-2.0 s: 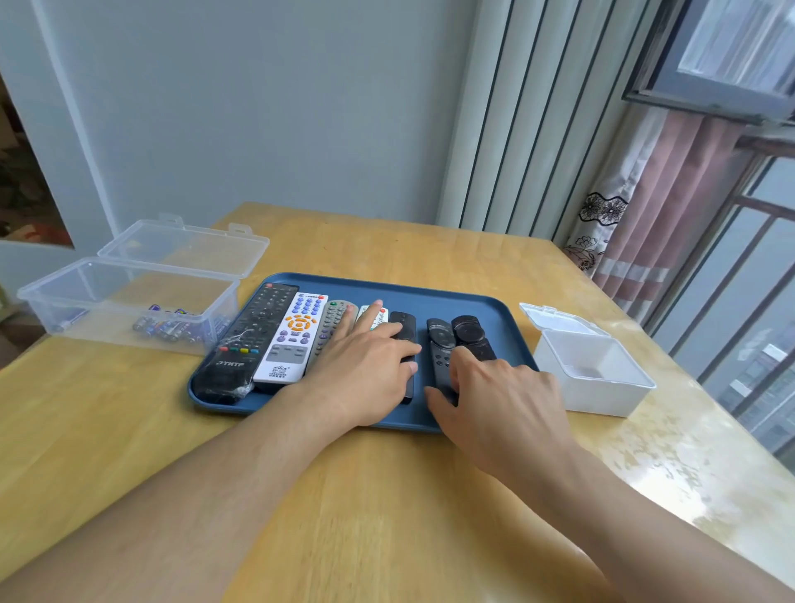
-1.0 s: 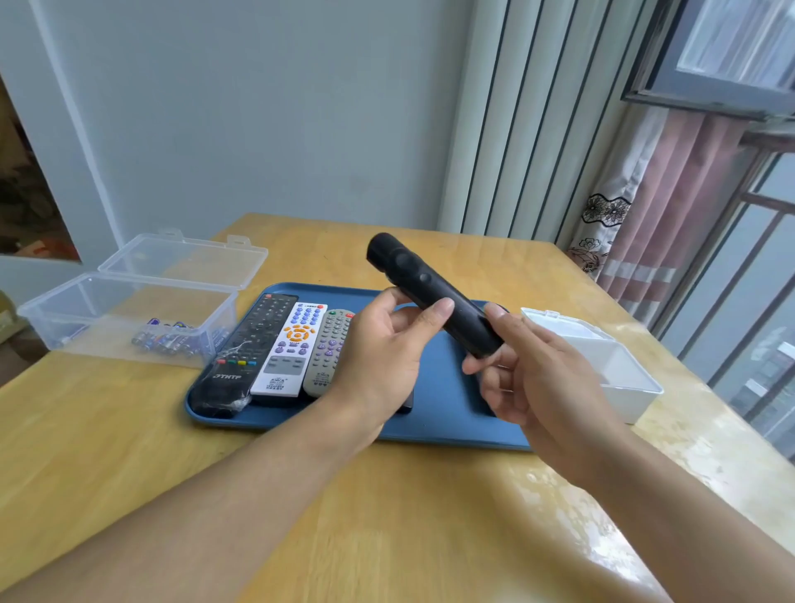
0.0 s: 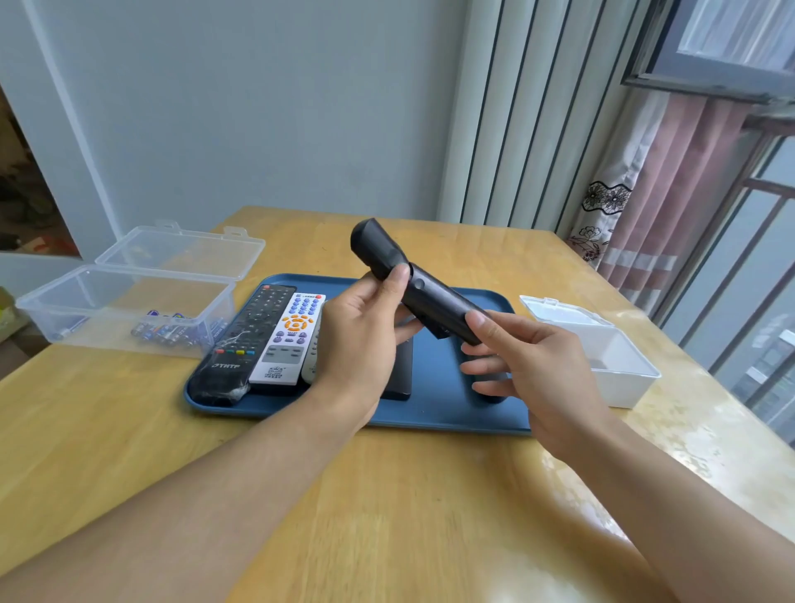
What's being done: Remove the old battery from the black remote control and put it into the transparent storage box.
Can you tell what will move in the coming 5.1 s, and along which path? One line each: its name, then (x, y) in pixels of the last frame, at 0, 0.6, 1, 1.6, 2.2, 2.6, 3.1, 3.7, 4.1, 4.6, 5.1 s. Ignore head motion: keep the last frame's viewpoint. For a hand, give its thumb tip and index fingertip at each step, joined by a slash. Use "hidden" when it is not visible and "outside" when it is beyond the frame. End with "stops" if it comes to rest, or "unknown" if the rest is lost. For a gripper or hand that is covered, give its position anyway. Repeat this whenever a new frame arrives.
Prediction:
slim black remote control: (416, 285) (373, 287) (408, 303) (417, 308) (447, 301) (403, 308) (429, 327) (434, 336) (425, 334) (425, 338) (289, 253)
black notched battery cover: (450, 311) (406, 438) (401, 453) stops
purple AAA battery: hidden (384, 330) (419, 348) (433, 355) (444, 343) (476, 343) hidden hidden hidden hidden (440, 359)
purple AAA battery: hidden (370, 331) (406, 348) (422, 355) (407, 354) (398, 353) (411, 378) (421, 377) (418, 375) (412, 378) (408, 336)
left hand: (398, 271)/(418, 282) (364, 245)/(394, 274) (398, 271)/(434, 296) (402, 274)/(443, 299) (459, 293)/(460, 258) (405, 265)/(421, 291) (425, 297)/(454, 319) (432, 308)/(450, 339) (417, 303)/(441, 325) (429, 302)/(451, 324) (271, 220)/(304, 229)
right hand: (473, 314)/(468, 316) (419, 463)/(430, 436) (427, 372)/(427, 349) (427, 370)/(423, 336) (428, 358)/(453, 345) (473, 326)/(458, 316) (425, 376)/(411, 381) (419, 404)/(409, 395) (425, 393)/(415, 384) (418, 374)/(409, 369) (396, 348)/(390, 357)

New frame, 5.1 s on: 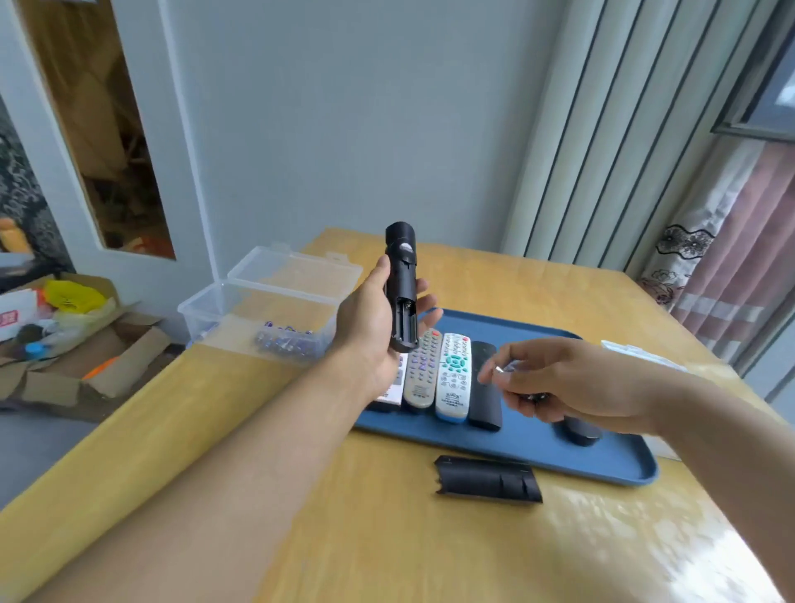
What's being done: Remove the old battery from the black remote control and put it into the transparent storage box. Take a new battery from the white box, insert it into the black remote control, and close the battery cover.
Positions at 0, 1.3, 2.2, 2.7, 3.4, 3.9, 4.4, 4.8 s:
slim black remote control: (402, 287) (186, 261) (597, 350) (621, 369) (619, 368) (602, 379) (513, 344) (515, 344)
black and silver battery: hidden hidden (651, 426) (651, 426) (651, 412) (651, 401) (619, 348) (586, 357)
black and silver battery: hidden hidden (662, 430) (662, 430) (665, 415) (668, 404) (617, 381) (617, 405)
white lidded plastic box: (640, 357) (640, 357) (640, 357) (738, 431) (744, 427) (741, 443) stops
left hand: (391, 258)/(416, 267) (154, 244)/(189, 247) (649, 382)/(620, 344) (653, 419)/(660, 383) (661, 415)/(659, 378) (627, 367)/(622, 349) (513, 331)/(532, 327) (523, 340)/(530, 344)
right hand: (494, 383)/(487, 390) (294, 282)/(260, 299) (686, 364)/(671, 356) (723, 368)/(692, 370) (651, 429)/(636, 420) (655, 422)/(659, 407) (625, 352)/(597, 325) (590, 365)/(568, 350)

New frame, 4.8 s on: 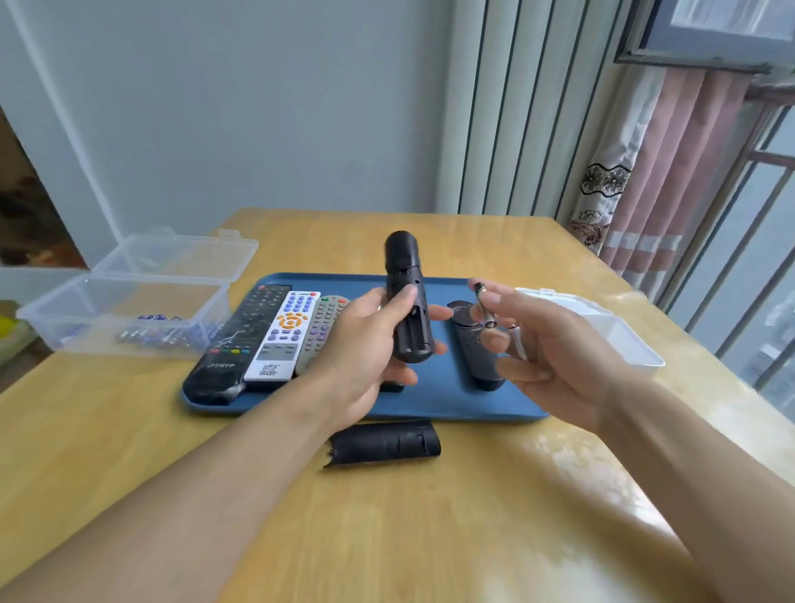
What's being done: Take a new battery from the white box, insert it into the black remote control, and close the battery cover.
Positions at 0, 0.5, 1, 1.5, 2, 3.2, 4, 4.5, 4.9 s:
slim black remote control: (407, 296) (425, 298) (439, 308) (390, 289) (393, 291) (401, 303) (401, 301) (423, 304) (368, 284)
black and silver battery: (483, 298) (453, 338) (452, 354) (411, 332) (417, 334) (429, 341) (436, 341) (443, 351) (408, 323)
black and silver battery: (517, 343) (516, 335) (516, 328) (516, 321) hidden (494, 303) (461, 340) (454, 348) (416, 317)
left hand: (413, 289)/(426, 294) (428, 304)/(455, 308) (453, 318)/(473, 316) (407, 293)/(417, 295) (418, 303)/(412, 294) (417, 308)/(425, 304) (431, 322)/(425, 308) (447, 337)/(446, 307) (405, 307)/(396, 292)
right hand: (479, 305)/(464, 294) (446, 349)/(463, 335) (439, 364)/(457, 313) (502, 331)/(480, 294) (479, 321)/(457, 308) (490, 306)/(489, 306) (454, 356)/(457, 337) (454, 378)/(477, 351) (429, 402)/(441, 385)

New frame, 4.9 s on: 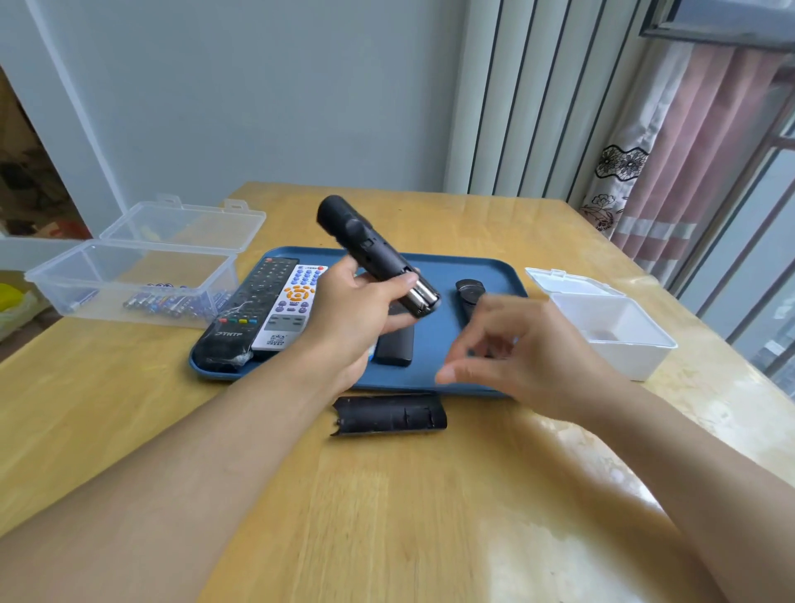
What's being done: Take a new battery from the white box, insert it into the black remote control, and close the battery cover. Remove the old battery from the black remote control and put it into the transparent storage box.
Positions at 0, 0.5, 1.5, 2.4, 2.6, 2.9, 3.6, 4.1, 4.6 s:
slim black remote control: (378, 256) (373, 256) (405, 260) (457, 254) (461, 283) (432, 310) (426, 327) stops
black notched battery cover: (389, 414) (415, 331) (438, 298) (489, 264) hidden hidden hidden hidden hidden
rounded black remote control: (472, 300) (472, 300) (472, 300) (472, 300) (472, 300) (472, 300) (476, 309) (481, 309) (460, 252)
left hand: (415, 281)/(406, 266) (387, 252)/(399, 267) (431, 267)/(432, 268) (385, 253)/(379, 225) (393, 301)/(406, 267) (384, 315)/(406, 291) (414, 312)/(439, 286) (438, 325)/(441, 306) (449, 295)/(447, 279)
right hand: (438, 374)/(450, 358) (441, 337)/(437, 346) (454, 324)/(443, 325) (510, 268)/(516, 270) (484, 300)/(495, 294) (444, 356)/(448, 326) (458, 325)/(468, 326) (493, 340)/(490, 307) (488, 280)/(502, 261)

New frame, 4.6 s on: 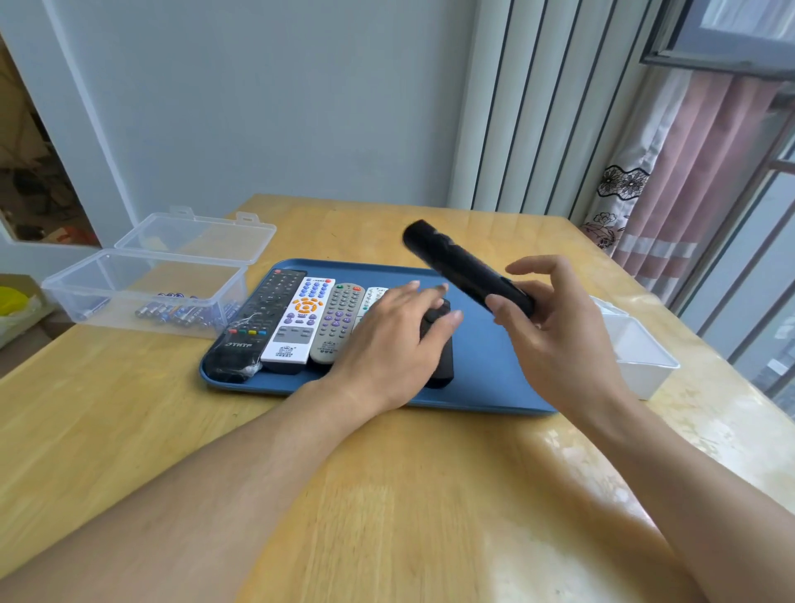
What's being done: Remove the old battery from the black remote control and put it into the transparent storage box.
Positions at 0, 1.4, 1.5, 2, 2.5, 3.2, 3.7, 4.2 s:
rounded black remote control: (468, 271) (441, 281) (440, 282) (461, 318) (476, 335) (464, 321) (432, 291) (347, 269)
black curved battery cover: (489, 285) (471, 295) (470, 294) (482, 343) (496, 362) (485, 343) (459, 312) (434, 386)
left hand: (455, 311)/(453, 295) (442, 284)/(436, 276) (444, 285)/(436, 274) (432, 266)/(450, 259) (448, 279)/(466, 264) (441, 273)/(454, 276) (425, 272)/(438, 278) (340, 227)/(367, 257)
right hand: (494, 298)/(508, 280) (499, 296)/(493, 292) (500, 296)/(493, 292) (475, 305)/(468, 310) (476, 308)/(457, 319) (481, 296)/(473, 302) (460, 340)/(465, 296) (451, 418)/(441, 368)

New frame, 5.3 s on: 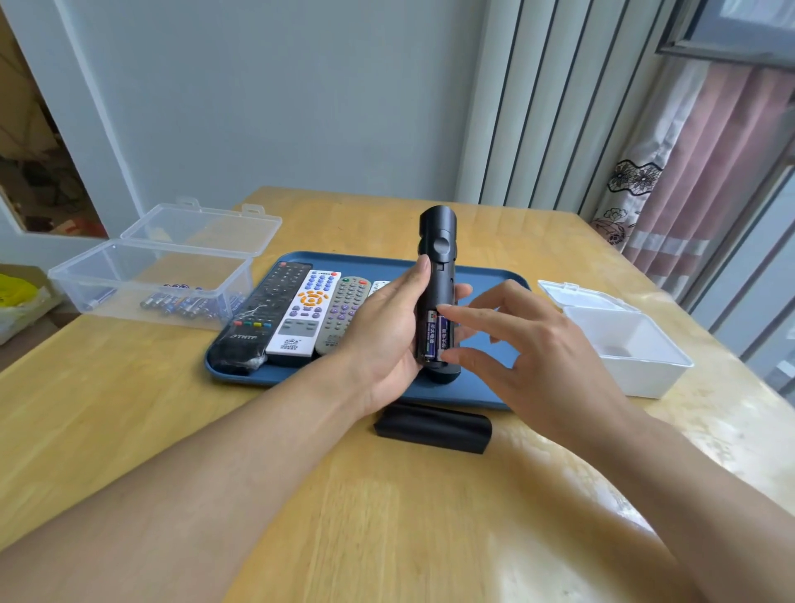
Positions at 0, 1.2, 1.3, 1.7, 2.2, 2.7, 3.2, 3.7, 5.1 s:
rounded black remote control: (437, 286) (462, 270) (461, 270) (459, 271) (449, 269) (439, 277) (457, 280) (439, 263) (438, 278)
purple AAA battery: (445, 334) hidden hidden hidden (451, 331) (452, 332) (448, 343) (450, 324) (460, 327)
left hand: (425, 260)/(452, 272) (472, 273)/(478, 247) (472, 270)/(475, 243) (480, 270)/(477, 240) (447, 254)/(471, 256) (427, 252)/(455, 263) (457, 265)/(478, 256) (432, 243)/(460, 238) (439, 258)/(455, 262)
right hand: (449, 351)/(440, 306) (434, 345)/(457, 335) (436, 340)/(458, 327) (462, 317)/(452, 325) (462, 319)/(456, 311) (461, 325)/(449, 307) (460, 323)/(450, 319) (461, 313)/(455, 297) (471, 300)/(479, 293)

